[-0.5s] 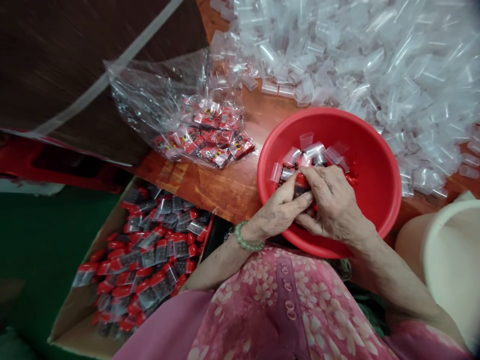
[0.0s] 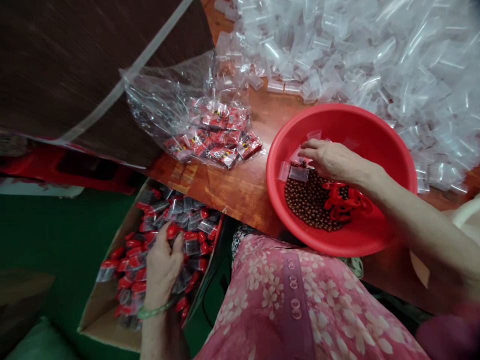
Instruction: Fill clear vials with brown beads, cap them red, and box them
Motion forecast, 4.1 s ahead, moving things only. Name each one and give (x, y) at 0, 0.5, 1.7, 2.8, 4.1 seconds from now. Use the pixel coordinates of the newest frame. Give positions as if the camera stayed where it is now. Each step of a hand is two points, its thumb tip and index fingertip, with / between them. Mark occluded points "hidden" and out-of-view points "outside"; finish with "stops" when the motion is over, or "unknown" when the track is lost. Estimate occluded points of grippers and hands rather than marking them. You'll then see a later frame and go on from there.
clear plastic vial: hidden hidden hidden (318, 183) (320, 164)
left hand: (185, 233)/(176, 223) (231, 206)/(225, 192) (293, 156)/(294, 158) (302, 156)/(291, 136) (326, 173)/(326, 158)
right hand: (310, 162)/(299, 160) (304, 161)/(297, 154) (321, 145)/(317, 152) (319, 196)/(307, 179) (328, 174)/(327, 157)

